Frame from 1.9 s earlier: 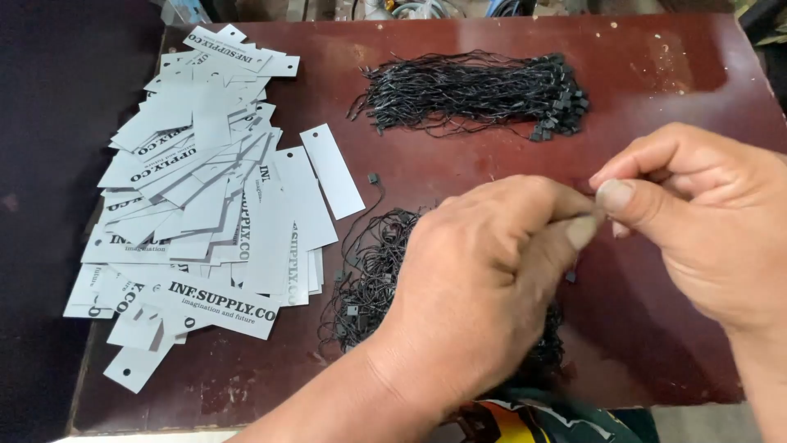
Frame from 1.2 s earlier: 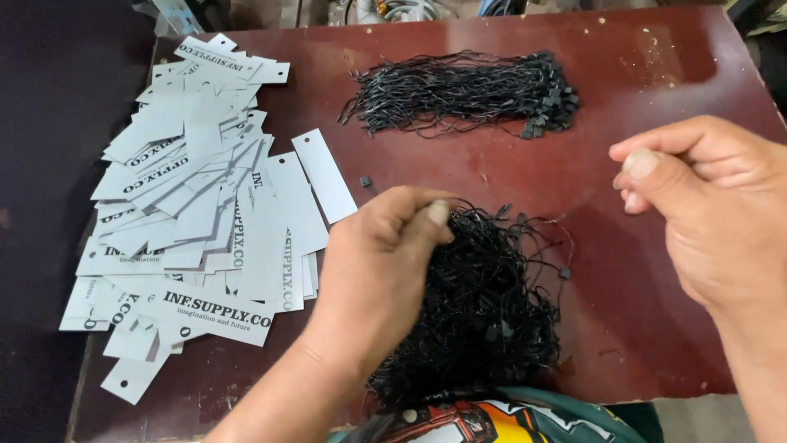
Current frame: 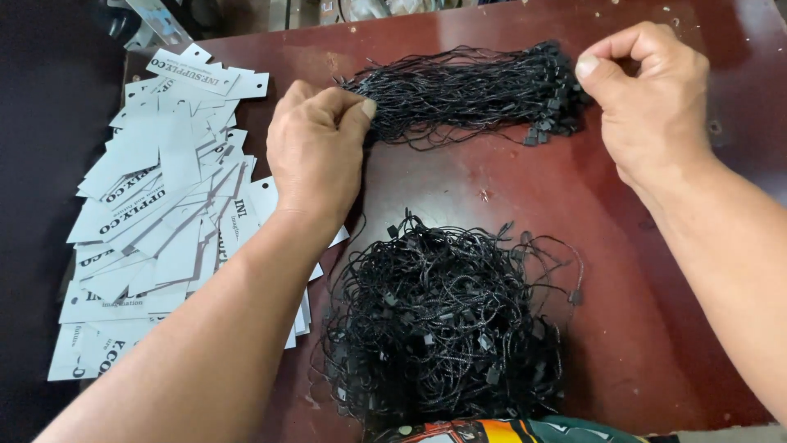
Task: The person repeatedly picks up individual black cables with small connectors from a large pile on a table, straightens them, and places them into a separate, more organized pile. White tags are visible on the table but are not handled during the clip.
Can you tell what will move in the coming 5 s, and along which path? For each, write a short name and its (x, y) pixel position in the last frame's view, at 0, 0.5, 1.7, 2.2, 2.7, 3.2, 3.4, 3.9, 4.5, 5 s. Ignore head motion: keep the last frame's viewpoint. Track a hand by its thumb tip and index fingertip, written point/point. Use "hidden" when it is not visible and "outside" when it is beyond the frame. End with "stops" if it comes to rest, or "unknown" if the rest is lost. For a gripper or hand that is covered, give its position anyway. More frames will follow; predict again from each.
black cord with connector: hidden hidden hidden hidden (548, 290) (588, 229) (658, 164) (481, 128) (462, 116) (478, 61)
left hand: (369, 103)/(368, 115) (367, 102)/(363, 98) (428, 199)/(431, 184) (465, 263)/(466, 249) (478, 270)/(464, 250) (569, 269)/(569, 291) (502, 262)/(501, 292) (387, 137)/(396, 159) (335, 82)/(345, 109) (362, 69)/(360, 79)
right hand: (585, 66)/(588, 64) (571, 68)/(569, 63) (519, 288)/(518, 273) (590, 272)/(574, 267) (562, 292)/(583, 295) (632, 191)/(627, 181) outside (581, 117)/(582, 98) (590, 149)/(582, 156) (597, 53)/(585, 57)

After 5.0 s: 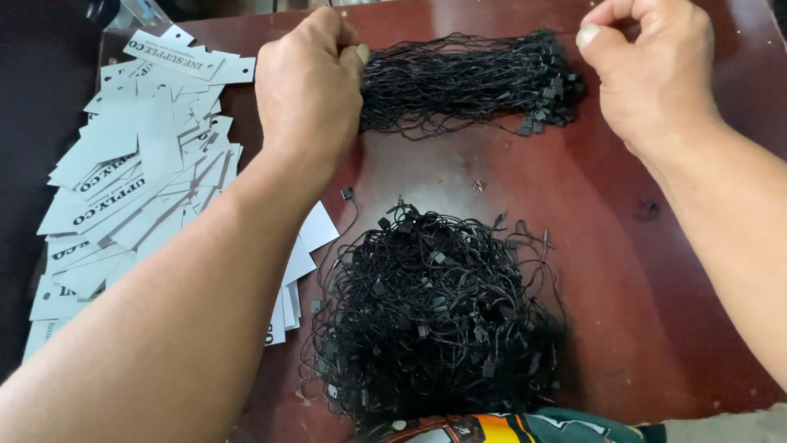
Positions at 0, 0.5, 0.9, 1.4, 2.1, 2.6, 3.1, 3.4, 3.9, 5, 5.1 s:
black cord with connector: (473, 43) (462, 64) (465, 60) hidden hidden hidden hidden hidden hidden hidden hidden
black cord with connector: hidden hidden hidden hidden (536, 272) (558, 272) (666, 199) (562, 187) (470, 162) (448, 66) (448, 66)
left hand: (353, 49)/(352, 60) (362, 74)/(352, 85) (350, 78)/(344, 69) (451, 254)/(450, 232) (451, 258)/(441, 233) (573, 333)/(545, 214) (488, 305)/(493, 318) (395, 246)/(392, 273) (346, 169)/(349, 185) (337, 72)/(335, 82) (333, 71)/(335, 80)
right hand: (594, 38)/(581, 42) (565, 52)/(563, 46) (581, 45)/(574, 32) (517, 291)/(516, 278) (558, 268)/(553, 258) (582, 260)/(574, 249) outside (754, 106)/(747, 96) (594, 152)/(598, 149) (559, 58)/(554, 53) (559, 58)/(555, 56)

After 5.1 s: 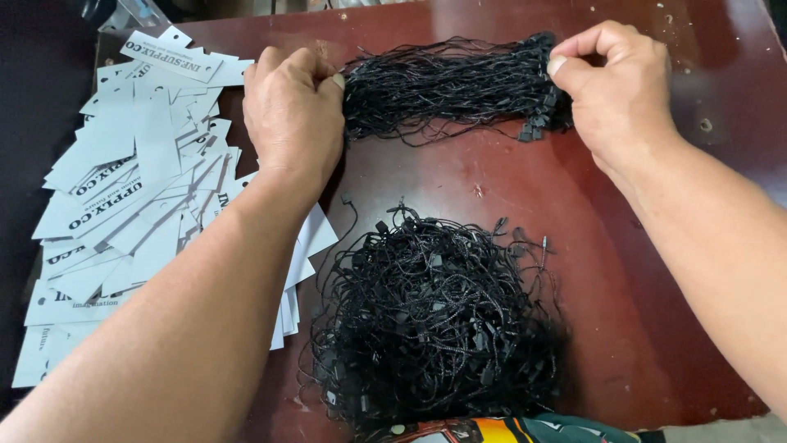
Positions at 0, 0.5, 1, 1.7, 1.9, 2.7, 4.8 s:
black cord with connector: hidden hidden hidden hidden hidden (523, 304) (670, 309)
left hand: (331, 77)/(333, 86) (476, 284)/(448, 219) (461, 299)/(438, 265) (425, 253)/(415, 219) (455, 269)/(447, 222) (455, 271)/(448, 275) (599, 346)/(533, 190)
right hand: (558, 66)/(555, 65) (517, 288)/(509, 258) (545, 268)/(530, 260) (503, 230)/(513, 235) (542, 219)/(537, 222) (541, 276)/(541, 270) (684, 235)/(641, 236)

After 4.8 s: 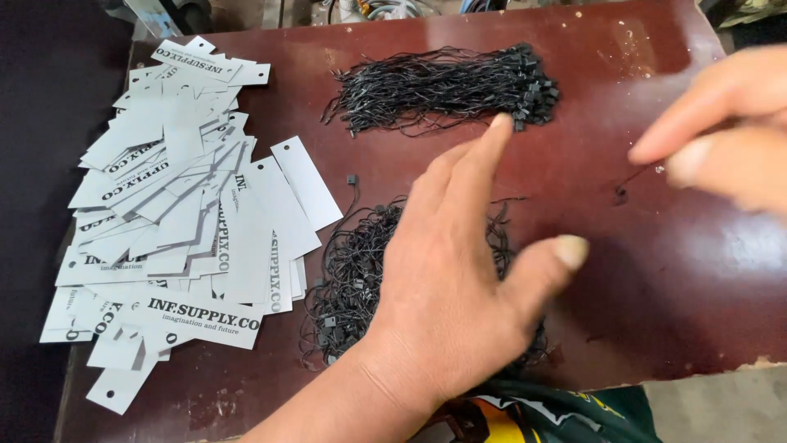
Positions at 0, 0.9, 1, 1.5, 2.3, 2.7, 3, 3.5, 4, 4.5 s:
black cord with connector: (605, 194) (431, 154) (433, 152) (451, 127) (453, 128) (442, 126) (434, 126) stops
black cord with connector: hidden hidden hidden hidden hidden hidden hidden hidden (510, 289) (522, 273)
left hand: (561, 249)/(505, 134) (340, 161)/(346, 170) (342, 161)/(347, 170) (357, 146)/(356, 147) (363, 145)/(355, 146) (358, 143)/(351, 148) (373, 142)/(366, 136) (455, 232)/(442, 220) stops
right hand: (632, 176)/(599, 181) (522, 156)/(513, 152) (526, 151)/(519, 147) (545, 119)/(543, 117) (555, 111)/(549, 107) (541, 131)/(514, 131) (531, 165)/(512, 161) (530, 291)/(516, 281) (529, 279)/(534, 282) (551, 250)/(543, 253)

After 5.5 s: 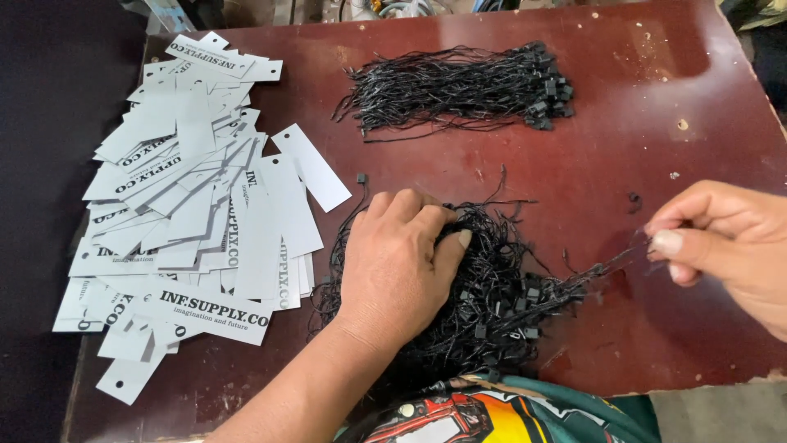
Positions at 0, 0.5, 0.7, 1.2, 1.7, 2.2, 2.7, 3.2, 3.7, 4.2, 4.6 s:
black cord with connector: (596, 271) (571, 259) (557, 252) (571, 207) (468, 258) (520, 252) (533, 228) (475, 167) (467, 135) (463, 131) (463, 127)
left hand: (465, 231)/(451, 221) (480, 232)/(455, 197) (570, 261)/(533, 160) (499, 276)/(500, 288) (445, 262)/(456, 277) (485, 302)/(478, 310) (477, 278)/(474, 294) (363, 166)/(370, 183) (367, 134)/(373, 139) (367, 138)/(366, 143) (368, 132)/(362, 140)

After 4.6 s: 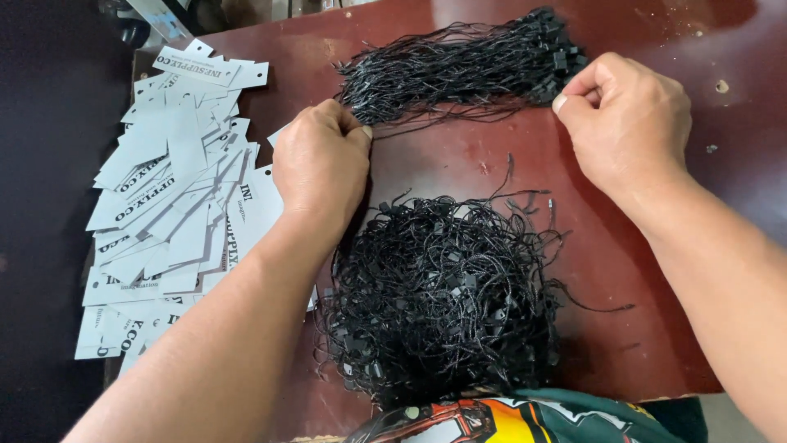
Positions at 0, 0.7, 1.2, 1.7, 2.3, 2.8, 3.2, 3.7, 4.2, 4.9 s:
black cord with connector: hidden hidden hidden hidden hidden hidden hidden (552, 301) (571, 297) (521, 243)
left hand: (360, 134)/(355, 143) (385, 149)/(377, 160) (428, 155)/(405, 172) (455, 175)/(435, 156) (420, 159)/(413, 172) (483, 227)/(460, 209) (464, 247)/(466, 237) (475, 260)/(466, 249) (476, 260)/(467, 246) (529, 263)/(526, 224)
right hand: (572, 99)/(571, 106) (529, 133)/(512, 128) (497, 151)/(486, 135) (498, 154)/(481, 136) (503, 143)/(494, 130) (556, 252)/(539, 237) (556, 309)/(554, 293) (566, 290)/(579, 299) (602, 282)/(593, 270) (532, 237)/(520, 220)

